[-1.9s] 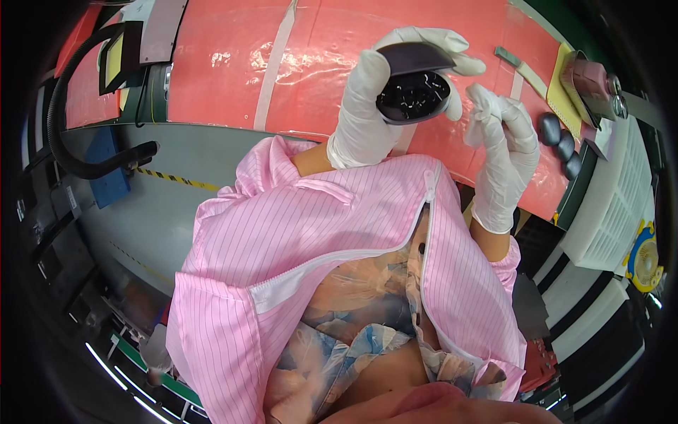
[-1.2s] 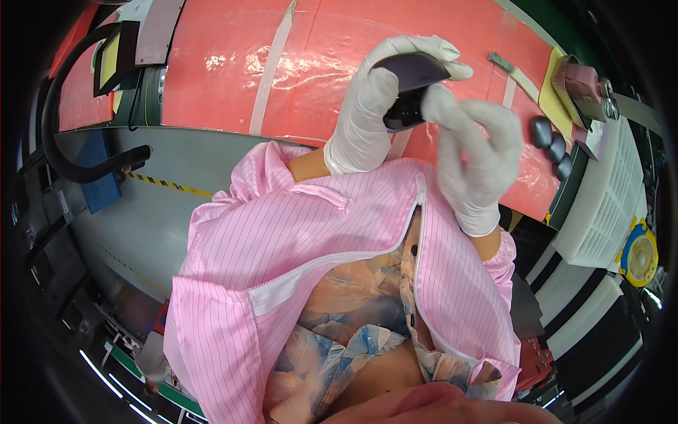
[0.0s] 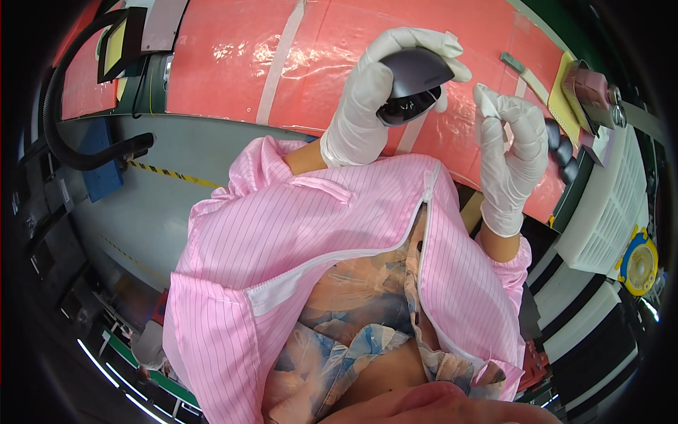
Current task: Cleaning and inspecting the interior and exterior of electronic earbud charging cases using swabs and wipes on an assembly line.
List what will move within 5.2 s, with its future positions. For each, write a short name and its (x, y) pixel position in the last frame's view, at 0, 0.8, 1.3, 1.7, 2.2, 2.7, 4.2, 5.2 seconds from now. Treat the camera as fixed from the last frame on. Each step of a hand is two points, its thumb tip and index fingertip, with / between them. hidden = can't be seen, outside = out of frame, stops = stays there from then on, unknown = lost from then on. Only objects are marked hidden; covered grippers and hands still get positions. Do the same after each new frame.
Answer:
dark grey earbud charging case: (413, 85) (403, 71) (413, 96) (413, 76) (420, 78) (409, 79) (422, 59) (415, 97)
white cleaning wipe: (484, 102) (444, 93) (480, 121) (403, 121) (500, 99) (439, 78) (421, 84) (484, 117)
left hand: (372, 69)/(448, 48) (352, 21)/(428, 41) (335, 68)/(462, 65) (363, 73)/(441, 53) (363, 18)/(455, 58) (376, 24)/(453, 58) (387, 17)/(446, 39) (371, 95)/(455, 61)
right hand: (479, 118)/(491, 106) (453, 111)/(455, 94) (475, 131)/(484, 115) (400, 132)/(398, 113) (493, 119)/(505, 100) (449, 109)/(445, 92) (442, 106)/(433, 90) (480, 118)/(484, 107)

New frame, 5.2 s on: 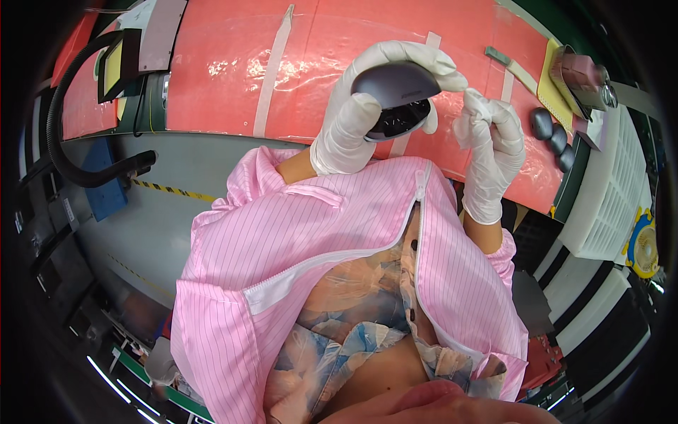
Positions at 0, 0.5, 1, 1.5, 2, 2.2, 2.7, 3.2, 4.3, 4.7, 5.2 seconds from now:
dark grey earbud charging case: (396, 99) (403, 102) (385, 98) (387, 79) (387, 78) (397, 82) (397, 78) (412, 112) (380, 73) (400, 99) (392, 103)
white cleaning wipe: (471, 112) (442, 116) (469, 96) (418, 129) (462, 97) (475, 76) (401, 105) (412, 86) (453, 92) (457, 103) (456, 107)
left hand: (348, 101)/(436, 60) (370, 103)/(434, 61) (312, 73)/(426, 66) (344, 86)/(404, 42) (334, 27)/(416, 61) (360, 28)/(425, 68) (354, 57)/(414, 46) (379, 44)/(450, 90) (336, 34)/(406, 59) (374, 51)/(444, 70) (356, 54)/(445, 78)
right hand: (468, 114)/(470, 102) (444, 129)/(446, 115) (462, 106)/(471, 97) (413, 126)/(404, 128) (459, 110)/(461, 94) (478, 91)/(483, 69) (409, 119)/(405, 109) (439, 93)/(436, 70) (449, 101)/(451, 93) (463, 106)/(469, 86) (459, 102)/(465, 87)

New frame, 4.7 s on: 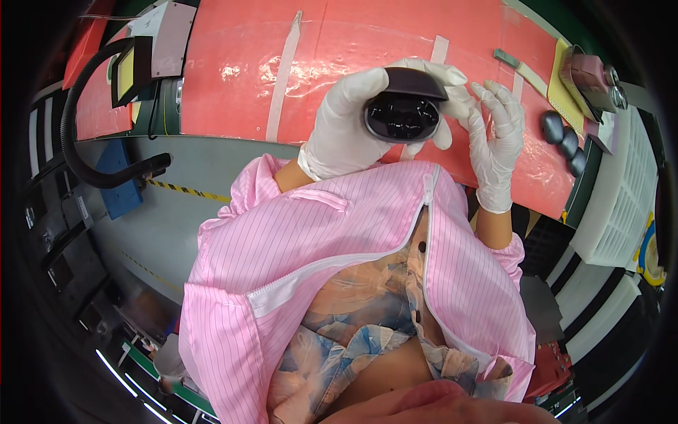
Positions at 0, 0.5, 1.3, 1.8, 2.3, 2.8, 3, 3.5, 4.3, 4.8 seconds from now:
dark grey earbud charging case: (404, 105) (395, 109) (393, 107) (398, 100) (385, 106) (382, 90) (391, 74) (383, 77) (412, 105) (415, 103)
white cleaning wipe: (466, 106) (466, 110) (475, 105) (400, 123) (462, 116) (395, 155) (387, 100) (456, 87) hidden hidden
left hand: (374, 58)/(449, 74) (355, 62)/(450, 82) (368, 83)/(433, 68) (369, 88)/(425, 68) (322, 84)/(430, 70) (313, 63)/(406, 52) (333, 44)/(410, 58) (328, 35)/(401, 59) (404, 86)/(448, 97) (418, 78)/(455, 89)
right hand: (472, 109)/(477, 89) (468, 105)/(474, 90) (461, 115)/(462, 100) (429, 127)/(413, 126) (460, 131)/(465, 122) (400, 150)/(398, 143) (414, 117)/(385, 97) (473, 100)/(471, 76) (421, 141)/(432, 76) (430, 140)/(444, 77)

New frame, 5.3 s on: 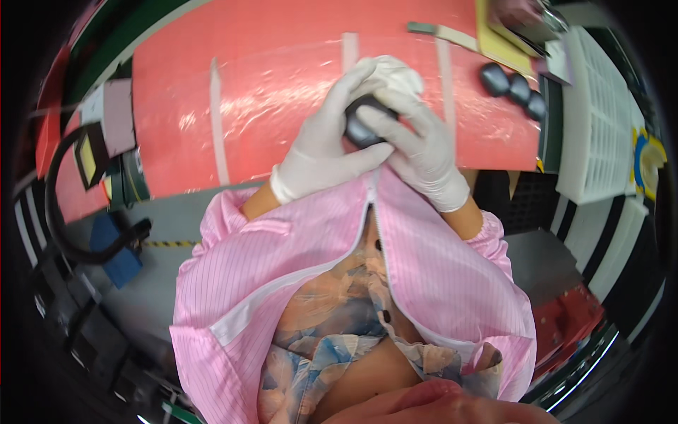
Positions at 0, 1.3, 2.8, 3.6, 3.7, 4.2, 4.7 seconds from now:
dark grey earbud charging case: (367, 122) (605, 190) hidden hidden hidden hidden hidden
dark grey earbud charging case: (494, 79) (481, 87) (503, 101) (503, 101) (503, 101) (503, 101) hidden
dark grey earbud charging case: (517, 89) (505, 87) hidden (582, 168) (582, 168) (582, 168) hidden
dark grey earbud charging case: (535, 105) (619, 198) hidden hidden hidden hidden hidden
left hand: (382, 148)/(369, 64) (472, 97)/(486, 84) (583, 201)/(612, 193) (589, 204)/(601, 176) (589, 202)/(601, 175) (582, 194)/(604, 178) (584, 186)/(603, 167)
right hand: (383, 139)/(369, 103) (605, 191)/(611, 194) (491, 219)/(488, 222) (500, 197)/(488, 192) (498, 211)/(488, 199) (492, 217)/(502, 212) (490, 209)/(481, 203)

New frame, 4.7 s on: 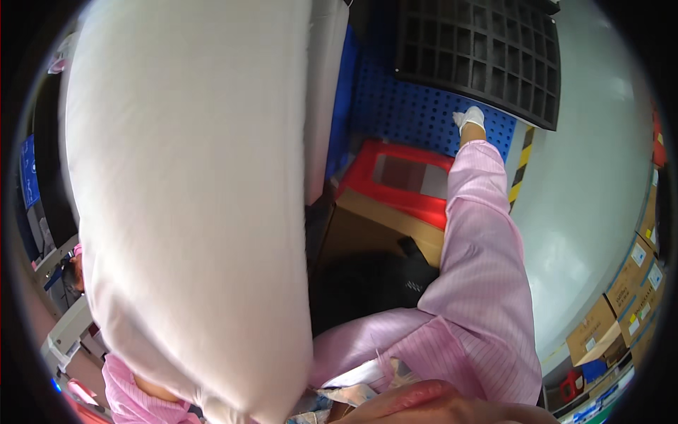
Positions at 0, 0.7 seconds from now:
black foam compartment tray: (482, 53) (411, 59)
left hand: (252, 359)/(122, 195) (279, 364)/(173, 218)
right hand: (471, 102)/(461, 110) (445, 84)/(431, 83)

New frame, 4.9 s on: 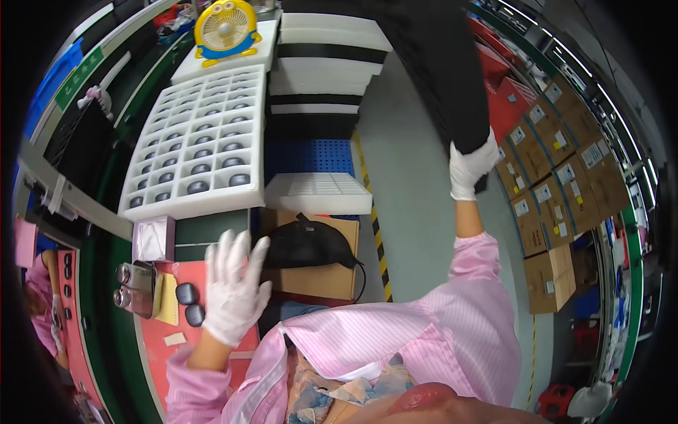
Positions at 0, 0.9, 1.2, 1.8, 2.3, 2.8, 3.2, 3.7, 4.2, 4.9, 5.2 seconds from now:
dark grey earbud charging case: (195, 315) (195, 315) (195, 315) (195, 315) (195, 315) (196, 314) (189, 321) (99, 161) hidden hidden hidden
dark grey earbud charging case: (186, 294) (186, 294) (186, 294) (186, 294) (186, 294) (184, 295) (193, 306) (103, 141) hidden hidden hidden
black foam compartment tray: (447, 74) (214, 88) (209, 95) (189, 128) (192, 138) (168, 149) stops
left hand: (261, 288)/(261, 243) (251, 406)/(211, 415) (257, 411)/outside (254, 403)/(217, 416) (246, 392)/(203, 399) (208, 314)/(173, 315) (204, 326)/(169, 321) outside outside stops
right hand: (462, 139)/(488, 124) (273, 90)/(256, 93) (270, 95)/(253, 97) (243, 100)/(238, 104) (254, 99)/(250, 104) (185, 284)/(182, 274) (185, 300)/(180, 300) (95, 174)/(103, 152) (101, 227)/(94, 229) (217, 388)/(208, 383) (200, 380)/(195, 377)

